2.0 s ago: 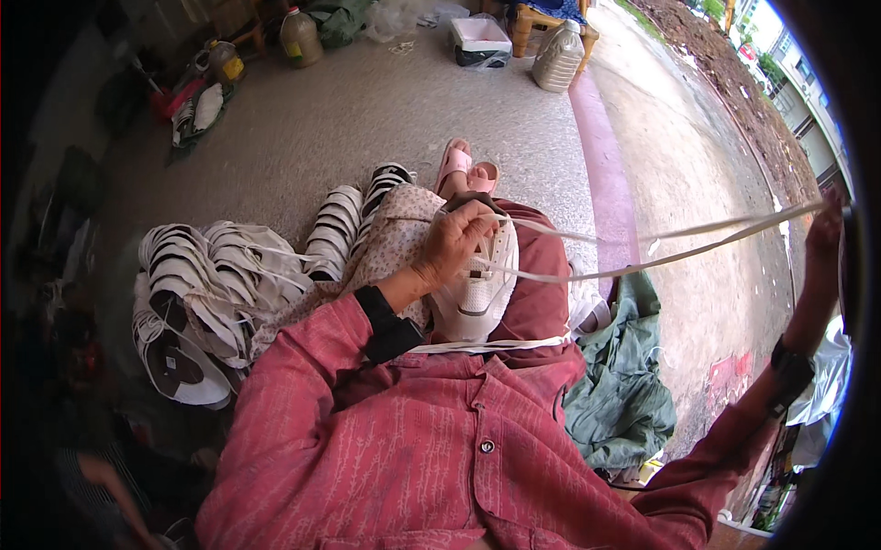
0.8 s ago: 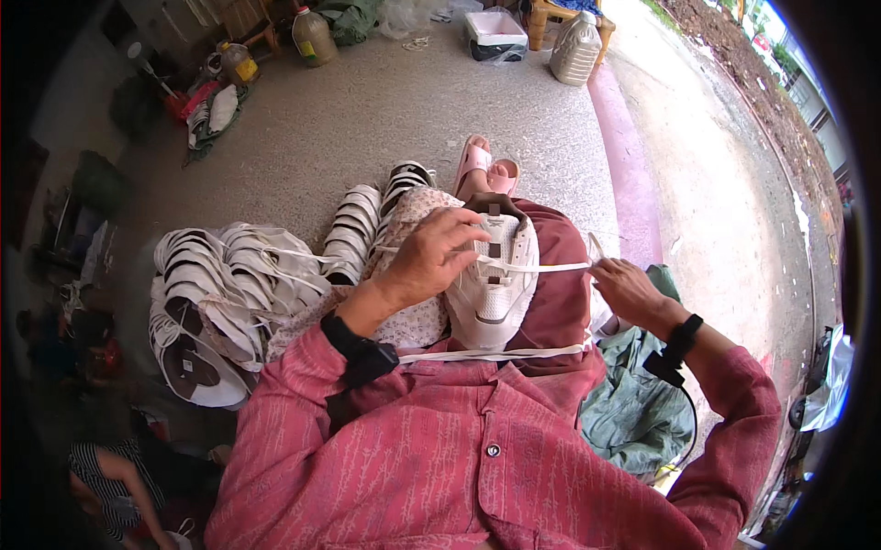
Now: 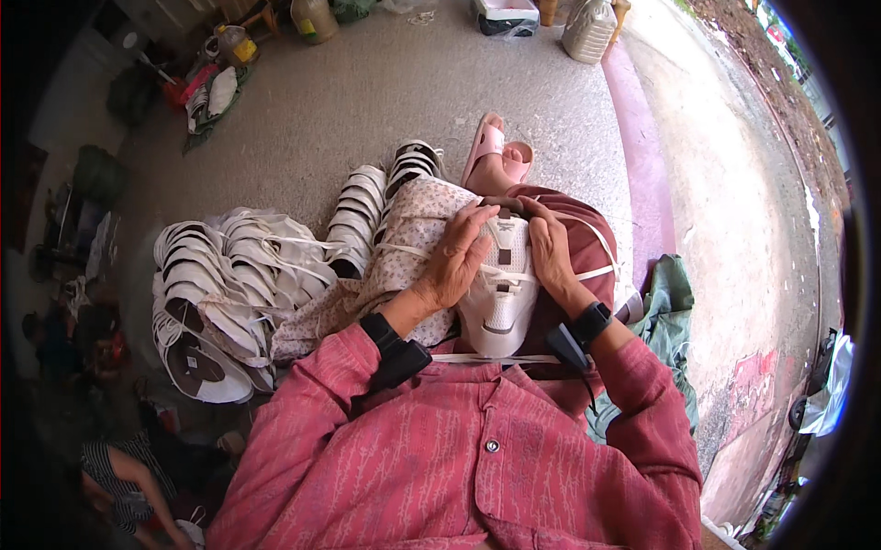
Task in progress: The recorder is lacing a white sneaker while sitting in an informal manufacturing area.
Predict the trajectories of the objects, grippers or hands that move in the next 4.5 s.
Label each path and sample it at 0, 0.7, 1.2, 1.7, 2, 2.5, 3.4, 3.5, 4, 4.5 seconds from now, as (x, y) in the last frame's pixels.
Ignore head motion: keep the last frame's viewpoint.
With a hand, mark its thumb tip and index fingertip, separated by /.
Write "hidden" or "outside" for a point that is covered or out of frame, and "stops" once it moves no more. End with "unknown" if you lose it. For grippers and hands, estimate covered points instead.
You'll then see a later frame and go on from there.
flat white shoelace: (507, 275) (501, 264) (510, 274) (499, 268) (495, 267) (513, 276) (515, 279) (515, 278) (516, 278) (461, 229)
left hand: (486, 236)/(493, 207) (475, 246)/(464, 229) (474, 260)/(460, 277) (375, 244)/(365, 260) (337, 253)/(332, 250) (505, 258)/(513, 241) (507, 256)/(517, 255) (507, 257)/(519, 256) (517, 256)/(517, 251) (235, 84)/(229, 82)
right hand: (534, 215)/(518, 196) (538, 284)/(541, 258) (558, 293)/(551, 307) (641, 256)/(636, 267) (680, 271)/(683, 263) (538, 272)/(535, 272) (535, 266)/(536, 240) (536, 271)/(534, 247) (535, 269)/(539, 254) (527, 255)/(527, 246)

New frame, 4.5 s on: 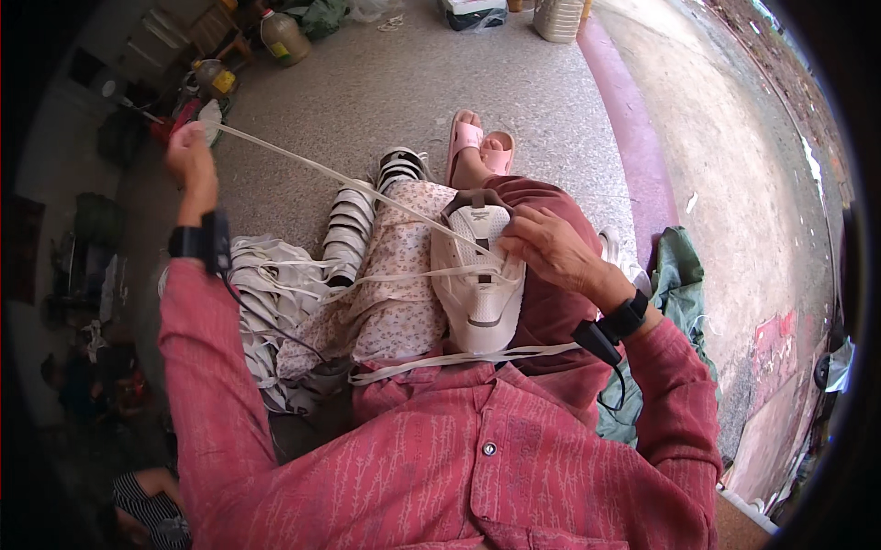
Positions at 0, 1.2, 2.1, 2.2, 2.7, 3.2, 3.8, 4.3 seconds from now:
flat white shoelace: (447, 231) (492, 268) (464, 254) (458, 252) (413, 246) (413, 275) (469, 273) (465, 286)
left hand: (205, 125)/(200, 123) (482, 245)/(477, 231) (384, 245)/(407, 238) (358, 231)/(377, 226) (220, 202)/(235, 192) (139, 246)/(148, 226) (446, 268)/(443, 271) (456, 276)/(445, 282)
right hand: (508, 252)/(508, 242) (520, 265)/(510, 278) (498, 238)/(501, 229) (499, 240)/(504, 229) (485, 262)/(499, 242) (465, 293)/(473, 282) (495, 285)/(496, 273) (486, 290)/(483, 279)

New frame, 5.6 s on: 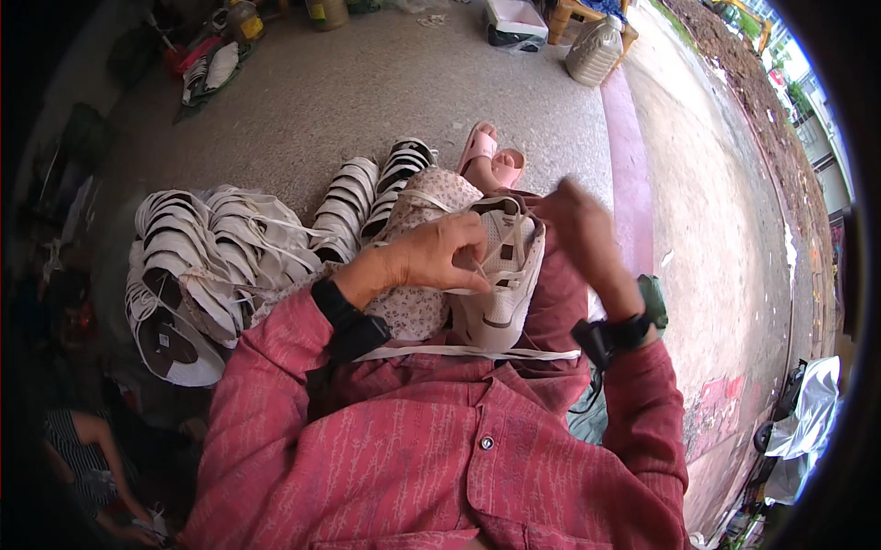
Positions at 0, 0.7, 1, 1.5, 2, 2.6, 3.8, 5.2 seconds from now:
white sneaker: (496, 275) (499, 277) (501, 276) (506, 274) (510, 274) (515, 275) (499, 274) (498, 266)
flat white shoelace: (507, 264) (509, 249) (535, 262) (570, 263) (612, 209) (568, 238) (524, 307) (514, 257)
left hand: (483, 291)/(473, 258) (485, 267)/(480, 262) (490, 288)/(485, 282) (497, 281)/(504, 270) (530, 252)/(547, 240) (518, 307)/(501, 285) (504, 251)/(486, 248) (508, 252)/(510, 231)
right hand: (545, 221)/(543, 215) (603, 203)/(598, 208) (719, 262)/(720, 269) (764, 257)/(763, 238) (840, 236)/(838, 195) (740, 206)/(730, 181) (739, 319)/(730, 327) (529, 270)/(534, 273)

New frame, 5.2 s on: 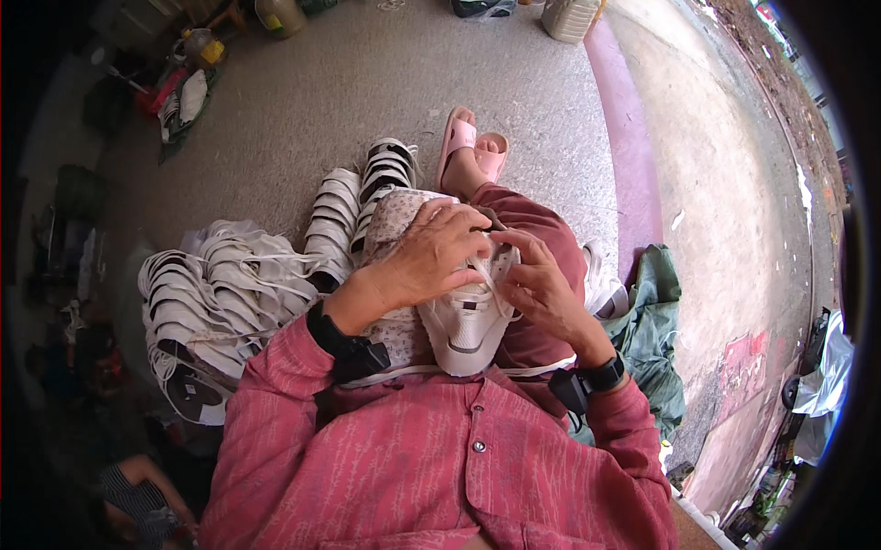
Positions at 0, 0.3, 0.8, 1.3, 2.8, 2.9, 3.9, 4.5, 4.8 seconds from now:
flat white shoelace: (487, 280) (494, 296) (477, 292) (480, 296) (472, 278) (472, 278) (458, 271) (434, 272) (402, 285)
left hand: (479, 277)/(479, 256) (486, 318)/(476, 307) (492, 270)/(495, 260) (492, 282)/(493, 265) (442, 233)/(449, 195) (446, 240)/(454, 201) (374, 251)/(405, 252) (191, 265)/(200, 252) (167, 267)/(176, 251)
right hand: (506, 291)/(512, 291) (509, 290)/(507, 289) (508, 293)/(510, 291) (510, 294)/(511, 292) (533, 257)/(525, 250) (527, 263)/(521, 253) (515, 299)/(505, 284) (585, 286)/(585, 270) (459, 309)/(462, 282)

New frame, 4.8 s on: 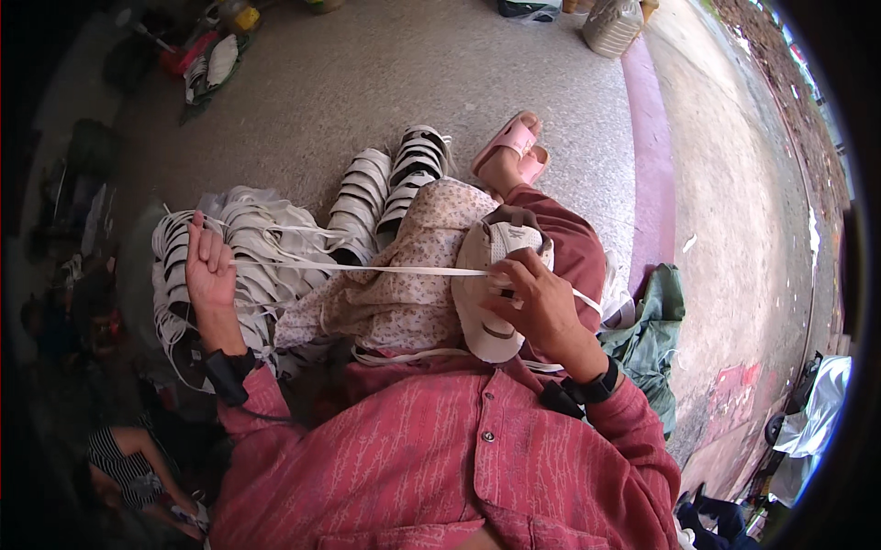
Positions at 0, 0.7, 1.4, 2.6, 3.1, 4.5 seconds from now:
flat white shoelace: (440, 271) (483, 277) (486, 282) (503, 287) (518, 281) (529, 275)
left hand: (192, 227)/(203, 212) (468, 270)/(470, 269) (476, 270)/(472, 270) (484, 282)/(478, 260) (495, 293)/(492, 280) (508, 261)/(498, 258)
right hand: (492, 300)/(498, 275) (489, 293)/(503, 272) (491, 297)/(501, 269) (502, 278)/(496, 267) (558, 205)/(547, 211) (625, 267)/(609, 278)

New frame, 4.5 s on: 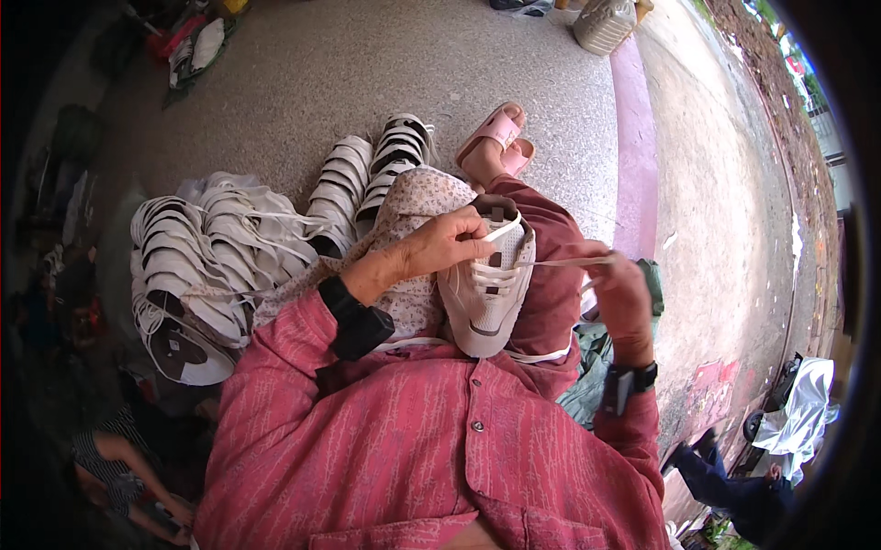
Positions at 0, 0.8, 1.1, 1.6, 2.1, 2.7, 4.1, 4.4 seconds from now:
flat white shoelace: (512, 267) (504, 269) (495, 273) (490, 272) (490, 268) (503, 270) (489, 271) (489, 272)
left hand: (491, 252)/(481, 249) (477, 265)/(481, 215) (483, 265)/(487, 217) (481, 261)/(488, 214) (478, 253)/(494, 218) (480, 279)/(498, 221) (473, 261)/(486, 237) (484, 258)/(482, 249)
right hand: (609, 262)/(592, 272) (602, 265)/(602, 250) (522, 265)/(524, 260) (510, 265)/(510, 258) (510, 264)/(505, 251) (504, 185)/(492, 183) (514, 279)/(508, 260) (516, 267)/(512, 253)

